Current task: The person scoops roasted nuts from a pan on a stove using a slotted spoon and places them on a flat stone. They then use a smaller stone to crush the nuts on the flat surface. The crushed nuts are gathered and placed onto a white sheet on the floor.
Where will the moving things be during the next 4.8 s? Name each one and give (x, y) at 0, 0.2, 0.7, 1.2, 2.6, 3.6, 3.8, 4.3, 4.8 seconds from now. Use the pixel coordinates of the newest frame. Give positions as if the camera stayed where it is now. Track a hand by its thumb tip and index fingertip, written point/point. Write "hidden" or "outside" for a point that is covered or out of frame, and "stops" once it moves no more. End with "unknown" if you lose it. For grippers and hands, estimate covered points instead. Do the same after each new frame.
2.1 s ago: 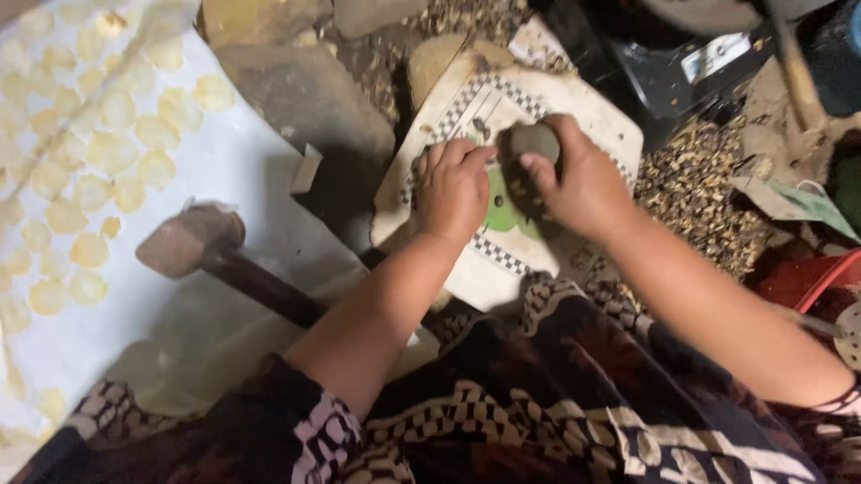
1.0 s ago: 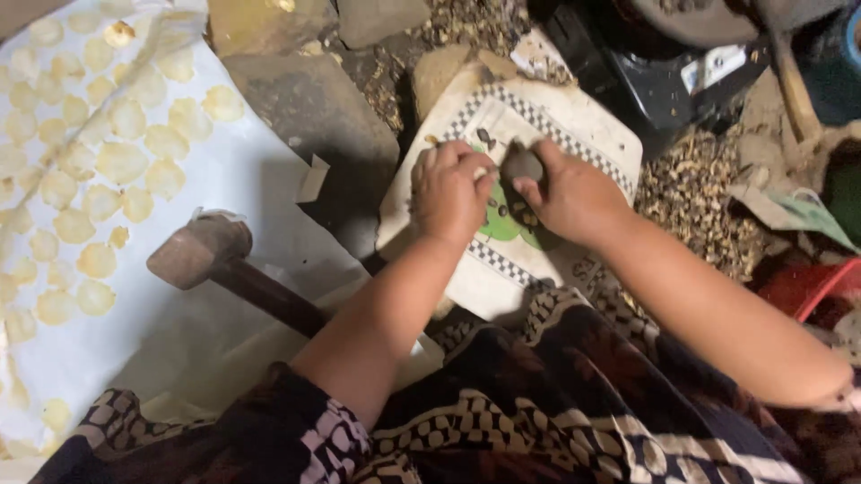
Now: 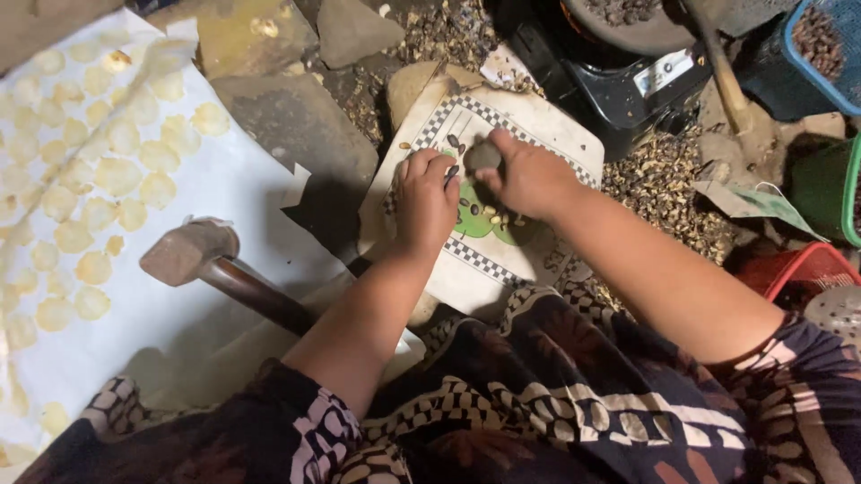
round grey stone: (483, 159) (481, 186) (484, 152) (481, 179) (461, 153) (518, 135) stops
left hand: (455, 179)/(452, 163) (461, 179)/(457, 167) (454, 182)/(452, 165) (459, 174)/(455, 166) (434, 163)/(437, 141) (446, 185)/(454, 174) (463, 222)/(471, 214) (482, 273)/(482, 265) (490, 269)/(483, 267)
right hand: (483, 179)/(490, 150) (488, 203)/(483, 163) (474, 180)/(489, 153) (483, 196)/(488, 164) (462, 173)/(465, 137) (484, 202)/(485, 183) (530, 204)/(529, 198) (550, 223)/(545, 227) (514, 221)/(521, 211)

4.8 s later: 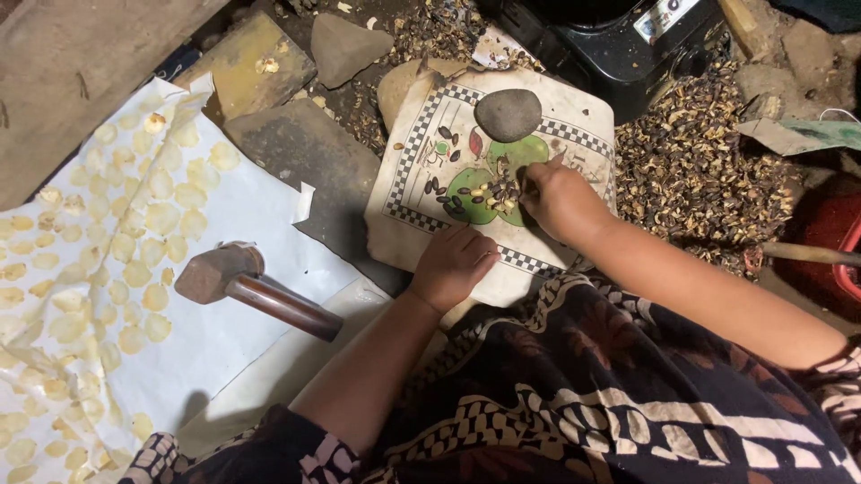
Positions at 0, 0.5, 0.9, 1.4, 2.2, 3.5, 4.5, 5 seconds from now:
short-handled metal hammer: (245, 286) (245, 286) (245, 286) (245, 286) (245, 286) (245, 286) (276, 257) (204, 108)
handful of pale nut kernels: (491, 199) (491, 199) (491, 199) hidden hidden (449, 194) hidden hidden
left hand: (497, 254)/(490, 252) (489, 192)/(489, 183) (483, 179)/(494, 170) (454, 176)/(467, 173) (460, 179)/(469, 203) (431, 167)/(449, 155) (218, 231)/(218, 218) (228, 188)/(223, 187)
right hand: (523, 202)/(529, 190) (514, 215)/(513, 208) (544, 201)/(536, 196) (525, 211)/(525, 204) (492, 174)/(492, 167) (470, 166)/(462, 161) (261, 282)/(295, 260) (201, 160)/(221, 151)

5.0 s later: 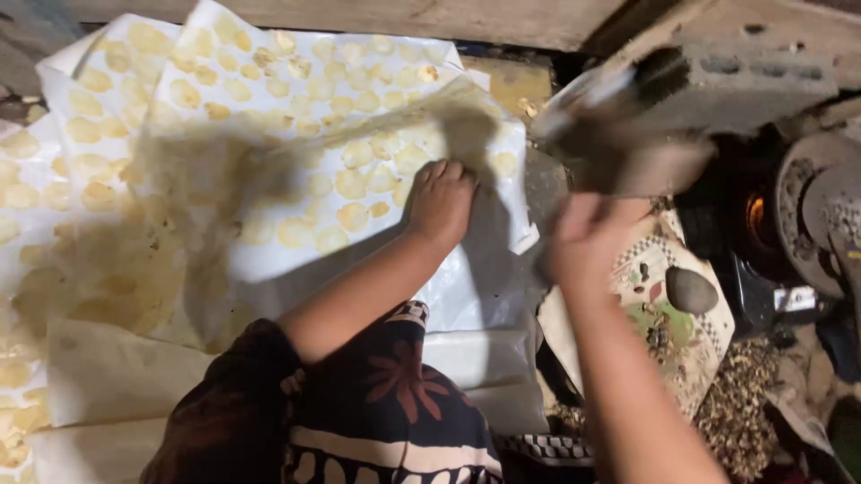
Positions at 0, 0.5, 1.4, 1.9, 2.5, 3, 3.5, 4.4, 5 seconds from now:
short-handled metal hammer: (616, 168) (518, 196) (531, 160) (475, 196) (444, 222) (441, 227) (465, 205) (392, 210) (401, 189)
left hand: (475, 187)/(469, 181) (449, 215)/(444, 209) (443, 209)/(444, 198) (411, 222)/(410, 215) (385, 242)/(378, 233) (377, 237)/(371, 233) (364, 239)/(359, 237) (332, 249)/(321, 225) (353, 251)/(343, 245)
right hand: (572, 193)/(582, 195) (510, 207)/(534, 209) (508, 193)/(521, 198) (465, 225)/(488, 223) (435, 246)/(465, 226) (431, 243)/(461, 235) (423, 230)/(445, 235) (388, 230)/(413, 211) (394, 225)/(416, 222)

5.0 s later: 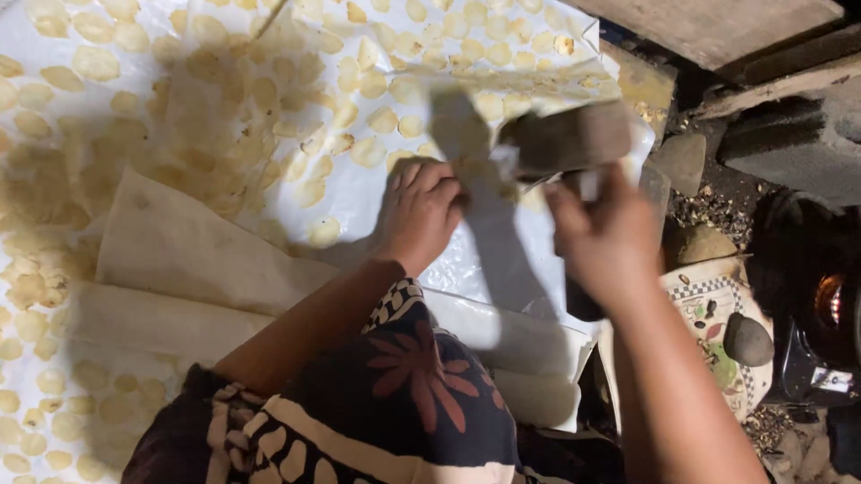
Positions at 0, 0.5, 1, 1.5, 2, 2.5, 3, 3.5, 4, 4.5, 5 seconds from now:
short-handled metal hammer: (576, 155) (506, 207) (603, 236) (517, 200) (473, 206) (546, 252) (560, 260) stops
left hand: (464, 204)/(458, 195) (419, 202)/(421, 193) (438, 214)/(443, 177) (400, 194)/(406, 172) (389, 200)/(402, 160) (435, 198)/(418, 146) (362, 255)/(345, 197) (331, 442)/(360, 370) (385, 408)/(382, 361) (479, 344)/(473, 277) (658, 372)/(697, 340)
right hand: (553, 189)/(574, 193) (490, 239)/(519, 234) (499, 254)/(507, 257) (484, 235)/(519, 234) (463, 238)/(490, 219) (529, 286)/(554, 275) (710, 346)/(712, 316) (856, 436)/(855, 450) outside outside (729, 394)/(730, 368)

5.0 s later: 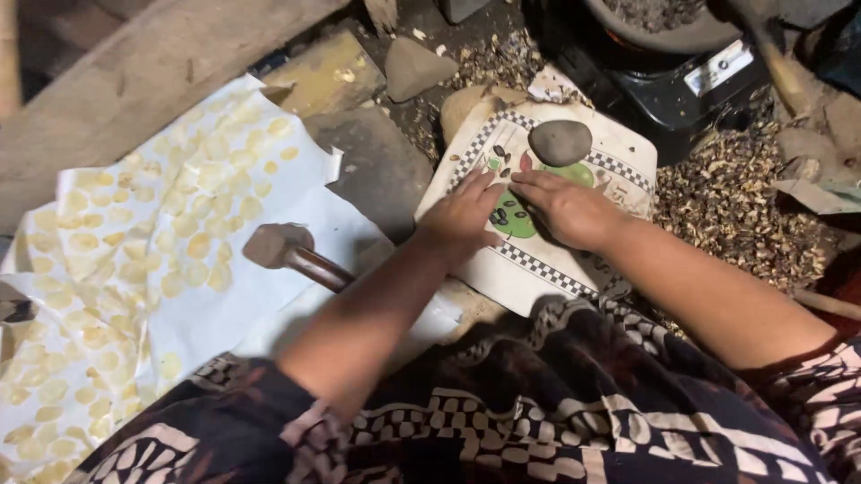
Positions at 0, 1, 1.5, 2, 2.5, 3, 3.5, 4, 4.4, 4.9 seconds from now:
round grey stone: (560, 141) (566, 182) (549, 184) (550, 205) (533, 200) (543, 205) (544, 178) (539, 204) (525, 195) (542, 205)
left hand: (498, 238)/(500, 186) (525, 216)/(521, 186) (517, 209)/(517, 194) (512, 204)/(514, 197) (509, 205)/(508, 186) (514, 202)/(511, 191) (500, 205)/(504, 191) (511, 202)/(509, 191) (501, 203)/(503, 188) (517, 204)/(513, 193)
right hand: (537, 209)/(521, 188) (561, 207)/(565, 166) (544, 198)/(551, 167) (550, 222)/(553, 189) (533, 218)/(534, 181) (546, 223)/(547, 188) (536, 203)/(547, 167) (542, 222)/(547, 190) (530, 209)/(531, 174) (545, 228)/(550, 198)

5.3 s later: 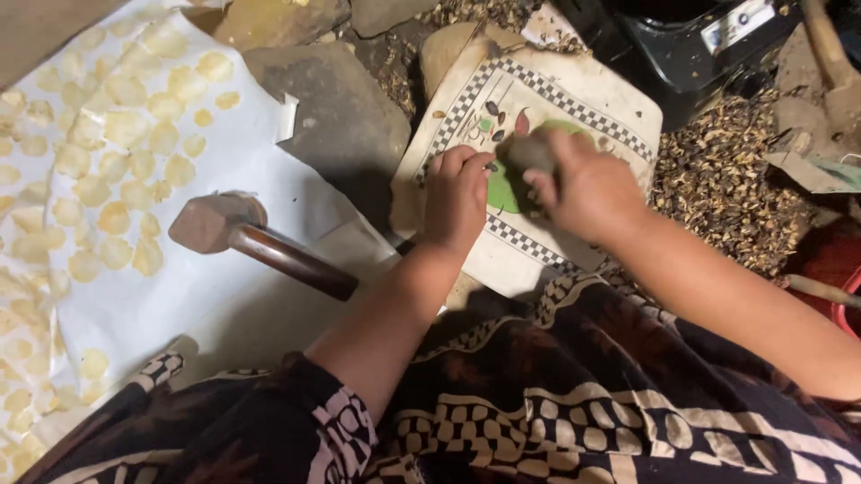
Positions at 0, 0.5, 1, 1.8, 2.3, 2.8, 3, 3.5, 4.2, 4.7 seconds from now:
round grey stone: (529, 153) (539, 171) (532, 148) (516, 153) (489, 172) (491, 159) (499, 146) (489, 146) (569, 129) (569, 129)
left hand: (486, 172)/(490, 157) (505, 179)/(498, 161) (480, 177)/(484, 158) (478, 174)/(478, 155) (464, 177)/(456, 155) (471, 168)/(464, 158) (462, 170)/(460, 153) (469, 177)/(460, 156) (452, 147)/(465, 145) (469, 241)/(463, 226)
right hand: (531, 187)/(535, 145) (541, 209)/(545, 166) (526, 178)/(540, 145) (518, 181)/(531, 139) (501, 191)/(497, 151) (504, 190)/(503, 153) (508, 178)/(510, 128) (492, 185)/(503, 145) (492, 190)/(488, 187) (567, 190)/(571, 180)

